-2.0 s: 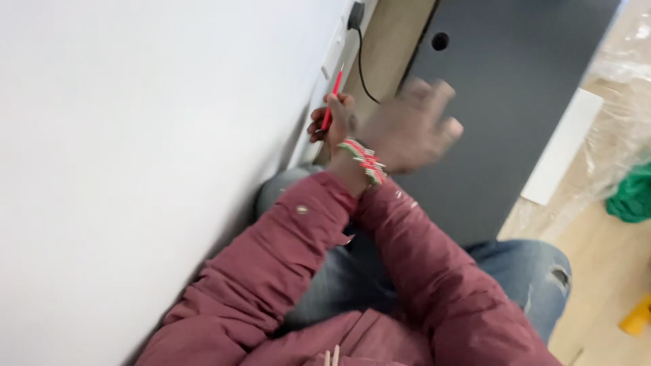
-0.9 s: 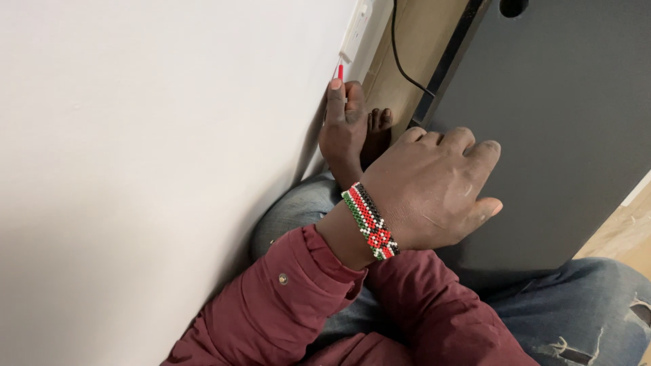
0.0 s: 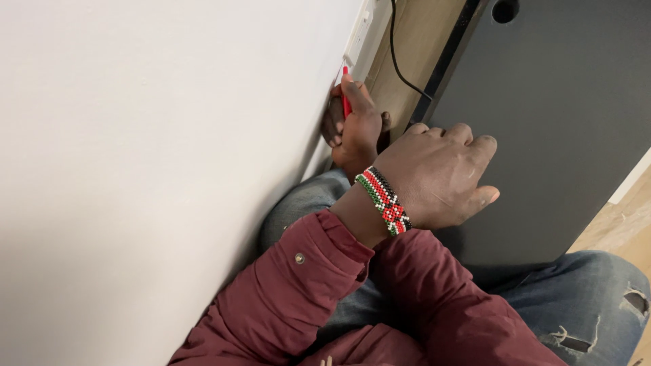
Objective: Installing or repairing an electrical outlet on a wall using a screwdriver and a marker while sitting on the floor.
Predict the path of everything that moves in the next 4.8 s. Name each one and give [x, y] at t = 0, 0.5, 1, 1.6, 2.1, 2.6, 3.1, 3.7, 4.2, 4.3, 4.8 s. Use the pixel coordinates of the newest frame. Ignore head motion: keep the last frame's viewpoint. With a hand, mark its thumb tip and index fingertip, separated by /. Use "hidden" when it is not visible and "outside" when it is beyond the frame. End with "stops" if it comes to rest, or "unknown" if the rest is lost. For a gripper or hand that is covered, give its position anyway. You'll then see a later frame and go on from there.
white socket faceplate: [358, 37] [358, 37] [358, 37] [358, 37] [358, 37] [358, 37] [358, 37] [358, 37] [349, 42] [356, 40] [455, 31]
left hand: [492, 188]/[472, 164] [492, 189]/[471, 165] [491, 186]/[471, 165] [490, 188]/[468, 165] [490, 188]/[469, 164] [485, 192]/[461, 169] [483, 195]/[462, 168] [481, 194]/[462, 169] [482, 197]/[460, 170] [482, 196]/[462, 168] [478, 196]/[455, 171]
right hand: [347, 77]/[337, 99] [343, 78]/[344, 96] [343, 72]/[345, 93] [341, 74]/[344, 95] [340, 77]/[343, 95] [349, 83]/[344, 101] [345, 81]/[340, 102] [341, 78]/[344, 98] [340, 79]/[341, 96] [344, 79]/[346, 91] [356, 75]/[357, 81]

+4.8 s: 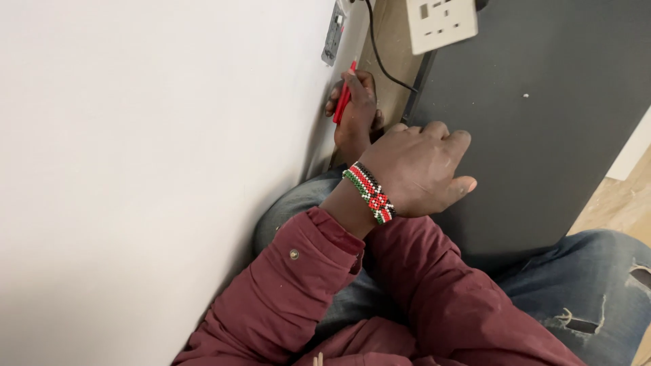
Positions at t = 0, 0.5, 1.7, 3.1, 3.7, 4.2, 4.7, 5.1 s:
red tester screwdriver: [345, 94] [379, 77] [382, 36] [390, 47] [377, 52] [377, 49] [378, 53] [381, 54]
white socket faceplate: [441, 20] [394, 38] stops
left hand: [472, 181]/[449, 159] [471, 179]/[448, 161] [477, 178]/[472, 145] [480, 179]/[472, 146] [478, 182]/[475, 148] [476, 184]/[473, 148] [481, 191]/[479, 155] [479, 186]/[460, 164]
right hand: [346, 73]/[348, 79] [383, 48]/[380, 48] [386, 38]/[385, 40] [381, 47]/[385, 47] [398, 40]/[396, 35] [396, 43]/[394, 42] [393, 49]/[389, 46] [396, 57]/[400, 58]

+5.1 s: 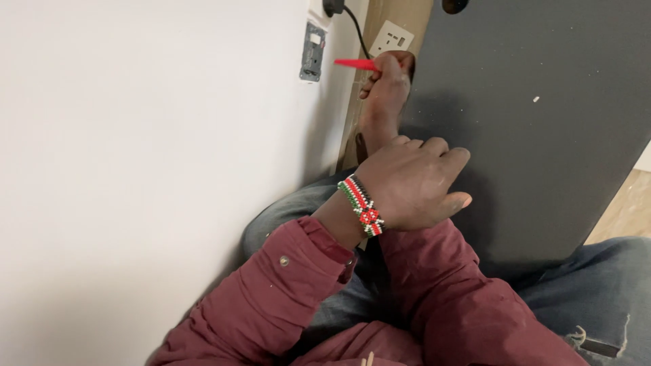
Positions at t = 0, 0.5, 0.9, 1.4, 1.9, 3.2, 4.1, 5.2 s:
red tester screwdriver: [364, 64] [360, 64] [360, 66] [359, 65] [360, 67] [357, 60] [351, 61] [351, 61]
left hand: [466, 197]/[447, 173] [474, 200]/[454, 175] [472, 199]/[453, 174] [470, 200]/[451, 176] [467, 203]/[446, 178] [468, 206]/[452, 174] [481, 201]/[462, 173] [482, 202]/[467, 171]
right hand: [379, 65]/[384, 66] [380, 55]/[375, 66] [380, 56]/[374, 69] [371, 54]/[370, 65] [365, 61]/[372, 63] [359, 49]/[366, 55] [367, 70]/[362, 58] [376, 65]/[358, 49]

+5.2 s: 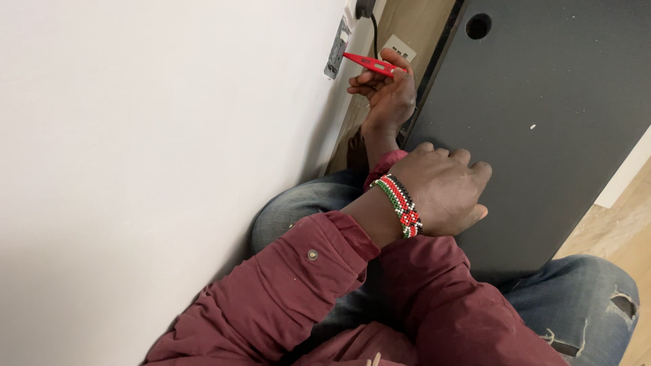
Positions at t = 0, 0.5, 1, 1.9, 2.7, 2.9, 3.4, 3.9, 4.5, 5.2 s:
red tester screwdriver: [373, 64] [372, 65] [374, 63] [375, 62] [373, 62] [374, 63] [373, 64] [379, 68] [384, 55] [381, 55]
left hand: [485, 211]/[471, 182] [485, 211]/[469, 183] [484, 212]/[467, 184] [484, 211]/[468, 185] [482, 211]/[467, 184] [482, 210]/[468, 184] [480, 211]/[468, 183] [475, 206]/[461, 186] [461, 203]/[454, 182] [464, 205]/[456, 168]
right hand: [398, 72]/[382, 54] [395, 76]/[381, 55] [389, 72]/[392, 58] [404, 66]/[392, 54] [401, 69]/[392, 54] [397, 70]/[392, 53] [389, 71]/[389, 61] [384, 70]/[392, 71] [394, 55]/[392, 59] [393, 47]/[387, 54]

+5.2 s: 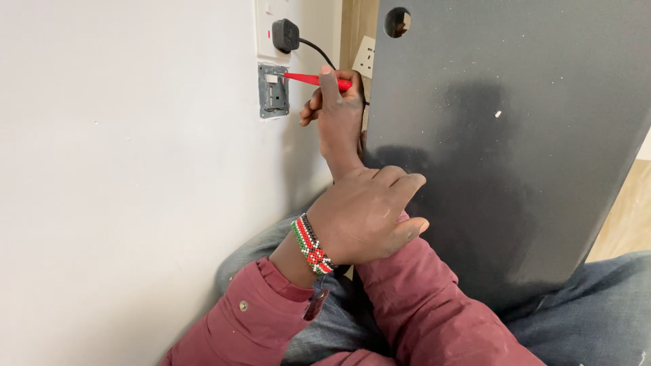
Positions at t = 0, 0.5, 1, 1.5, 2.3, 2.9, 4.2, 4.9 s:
left hand: [425, 222]/[420, 179] [421, 225]/[418, 188] [423, 227]/[418, 182] [428, 230]/[422, 184] [450, 233]/[449, 181] [446, 239]/[444, 184] [479, 196]/[477, 165] [484, 195]/[478, 158]
right hand: [325, 70]/[325, 76] [323, 71]/[323, 80] [325, 74]/[325, 78] [325, 70]/[325, 78] [314, 64]/[315, 70] [334, 52]/[321, 68] [335, 67]/[336, 70] [331, 72]/[327, 71]

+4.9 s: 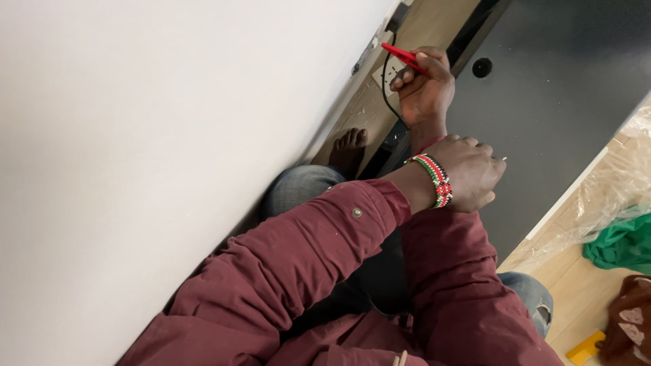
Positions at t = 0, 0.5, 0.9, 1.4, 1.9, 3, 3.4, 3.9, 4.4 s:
red tester screwdriver: [407, 58] [406, 60] [405, 58] [407, 57] [399, 55] [409, 52] [484, 66] [619, 260] [547, 256]
left hand: [491, 197]/[490, 173] [487, 194]/[483, 175] [486, 195]/[476, 177] [484, 194]/[473, 176] [473, 199]/[461, 179] [491, 177]/[487, 166] [506, 55]/[515, 49] [481, 82]/[422, 64] [427, 95]/[400, 92]
right hand: [416, 59]/[417, 55] [422, 56]/[414, 62] [415, 49]/[419, 64] [412, 51]/[418, 60] [403, 57]/[407, 55] [403, 70]/[405, 49] [455, 85]/[468, 95] [612, 270]/[610, 266] [550, 269]/[557, 263]

